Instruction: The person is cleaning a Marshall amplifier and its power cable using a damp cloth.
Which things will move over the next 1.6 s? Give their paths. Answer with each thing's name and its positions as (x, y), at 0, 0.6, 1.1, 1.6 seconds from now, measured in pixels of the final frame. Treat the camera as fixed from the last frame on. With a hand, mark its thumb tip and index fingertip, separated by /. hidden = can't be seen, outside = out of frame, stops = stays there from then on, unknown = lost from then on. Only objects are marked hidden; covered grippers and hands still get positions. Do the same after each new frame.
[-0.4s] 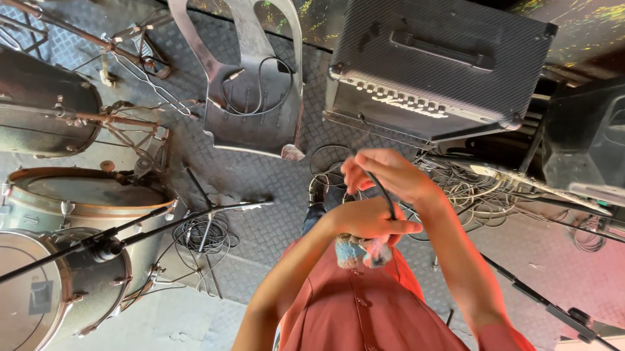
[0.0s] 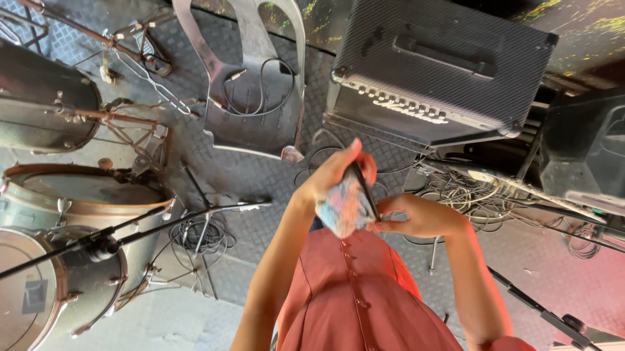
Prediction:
multicolored cloth: (344, 208) (348, 215) (353, 254) (299, 258)
black power cable: (367, 193) (387, 187) (395, 200) (333, 189)
left hand: (356, 148)/(377, 180) (347, 146)/(395, 162) (399, 237)/(381, 253) (325, 226)/(324, 237)
right hand: (377, 229)/(373, 220) (407, 219)/(396, 213) (406, 139)/(375, 140) (332, 126)/(317, 112)

